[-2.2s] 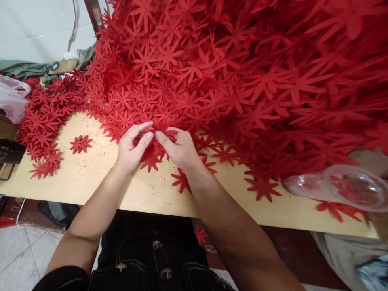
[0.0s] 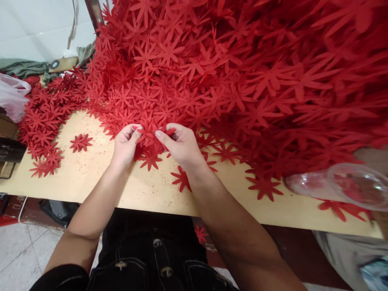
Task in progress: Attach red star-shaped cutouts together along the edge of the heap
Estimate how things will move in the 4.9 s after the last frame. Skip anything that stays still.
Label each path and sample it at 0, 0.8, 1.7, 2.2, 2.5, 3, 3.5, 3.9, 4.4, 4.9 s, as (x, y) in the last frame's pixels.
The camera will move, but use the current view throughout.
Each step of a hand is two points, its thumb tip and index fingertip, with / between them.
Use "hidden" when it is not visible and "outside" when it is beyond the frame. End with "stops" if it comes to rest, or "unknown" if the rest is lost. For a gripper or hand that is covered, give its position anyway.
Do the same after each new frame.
small stack of red star-shaped cutouts: (150, 133) (156, 128) (189, 106) (152, 131) (151, 133) (150, 136) (151, 129) (161, 126) (155, 129) (153, 126)
left hand: (145, 127)/(142, 132) (152, 131)/(139, 137) (129, 118)/(125, 130) (142, 129)/(143, 120) (144, 126)/(144, 131) (146, 127)/(148, 127) (144, 127)/(134, 122) (142, 123)/(133, 115) (154, 126)/(149, 129) (146, 126)/(135, 128)
right hand: (152, 132)/(159, 139) (164, 129)/(167, 128) (189, 110)/(192, 116) (156, 132)/(161, 133) (154, 135)/(158, 135) (153, 140)/(154, 141) (158, 134)/(162, 133) (165, 123)/(169, 134) (157, 130)/(163, 136) (162, 129)/(164, 129)

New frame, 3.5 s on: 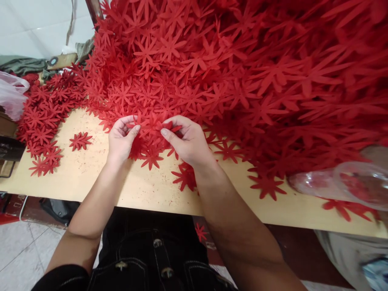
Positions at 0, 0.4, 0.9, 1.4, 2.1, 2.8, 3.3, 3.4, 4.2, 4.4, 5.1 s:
small stack of red star-shaped cutouts: (152, 127) (162, 124) (155, 127) (153, 124) (164, 119) (158, 130) (153, 126) (157, 127) (173, 121) (169, 120) (161, 128)
left hand: (143, 124)/(133, 120) (141, 121)/(133, 113) (154, 124)/(149, 127) (146, 124)/(135, 125) (140, 119)/(137, 116) (165, 133)/(162, 129) (149, 124)/(144, 123) (150, 125)/(144, 127) (158, 128)/(146, 136) (152, 126)/(144, 134) (166, 134)/(160, 130)
right hand: (158, 132)/(162, 131) (165, 121)/(170, 132) (157, 128)/(164, 134) (163, 127)/(164, 126) (169, 122)/(171, 123) (159, 123)/(160, 139) (159, 126)/(163, 135) (164, 120)/(170, 135) (168, 117)/(172, 123) (176, 112)/(178, 127) (158, 123)/(170, 137)

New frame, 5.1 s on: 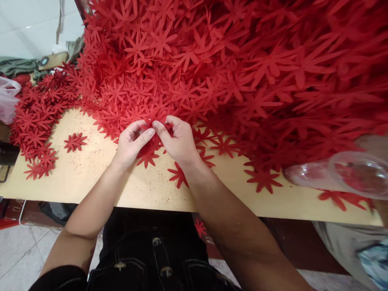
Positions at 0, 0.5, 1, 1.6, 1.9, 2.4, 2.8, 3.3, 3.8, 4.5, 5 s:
small stack of red star-shaped cutouts: (154, 126) (149, 122) (150, 127) (154, 124) (152, 125) (155, 129) (160, 126) (167, 113) (153, 127) (162, 127) (147, 124)
left hand: (159, 132)/(153, 129) (148, 124)/(143, 128) (156, 131)/(142, 132) (151, 126)/(141, 126) (142, 121)/(134, 122) (160, 133)/(156, 125) (132, 116)/(131, 126) (139, 118)/(133, 128) (151, 126)/(148, 118) (137, 116)/(132, 130) (156, 129)/(150, 130)
right hand: (151, 122)/(164, 135) (151, 124)/(157, 128) (145, 132)/(152, 124) (154, 126)/(159, 123) (157, 123)/(164, 121) (149, 123)/(159, 134) (148, 130)/(156, 128) (162, 117)/(164, 108) (151, 121)/(156, 129) (159, 117)/(159, 118) (151, 124)/(153, 126)

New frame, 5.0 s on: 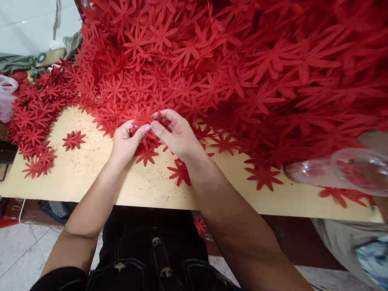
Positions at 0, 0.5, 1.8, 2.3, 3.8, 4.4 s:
small stack of red star-shaped cutouts: (146, 121) (163, 113) (152, 120) (149, 119) (178, 103) (149, 121)
left hand: (155, 126)/(150, 127) (134, 121)/(121, 106) (140, 116)/(132, 122) (146, 121)/(138, 125) (149, 123)/(141, 124) (139, 115)/(139, 132)
right hand: (150, 121)/(153, 123) (163, 111)/(163, 104) (156, 113)/(160, 131) (153, 117)/(162, 138) (175, 105)/(178, 102) (157, 115)/(158, 118)

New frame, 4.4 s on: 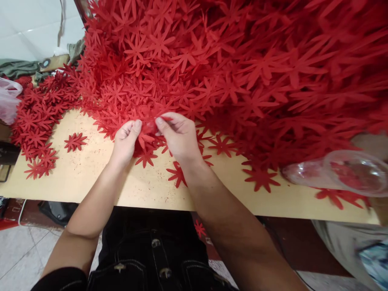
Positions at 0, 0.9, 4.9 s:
small stack of red star-shaped cutouts: (149, 123) (167, 121) hidden
left hand: (140, 118)/(139, 134) (143, 114)/(142, 117) (127, 118)/(159, 93)
right hand: (156, 117)/(157, 121) (165, 121)/(174, 134) (133, 138)/(122, 77)

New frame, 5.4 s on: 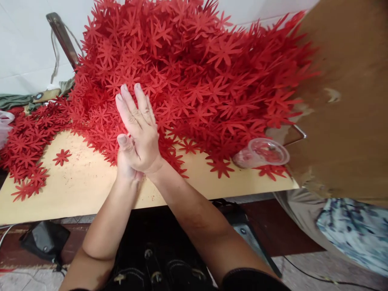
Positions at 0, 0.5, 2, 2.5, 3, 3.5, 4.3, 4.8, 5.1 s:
small stack of red star-shaped cutouts: hidden hidden (141, 146) (139, 150) (144, 145) (140, 132) (136, 140) stops
left hand: (124, 124)/(139, 113) (127, 129)/(142, 115) (136, 133)/(141, 137) (135, 136)/(137, 139) (146, 134)/(143, 136) (140, 133)/(137, 128) (131, 131)/(131, 133) (129, 133)/(131, 133) (128, 134)/(130, 133)
right hand: (113, 132)/(110, 94) (128, 129)/(126, 113) (248, 149)/(248, 148) (190, 163)/(185, 148) (134, 157)/(140, 133) (138, 132)/(142, 136) unknown

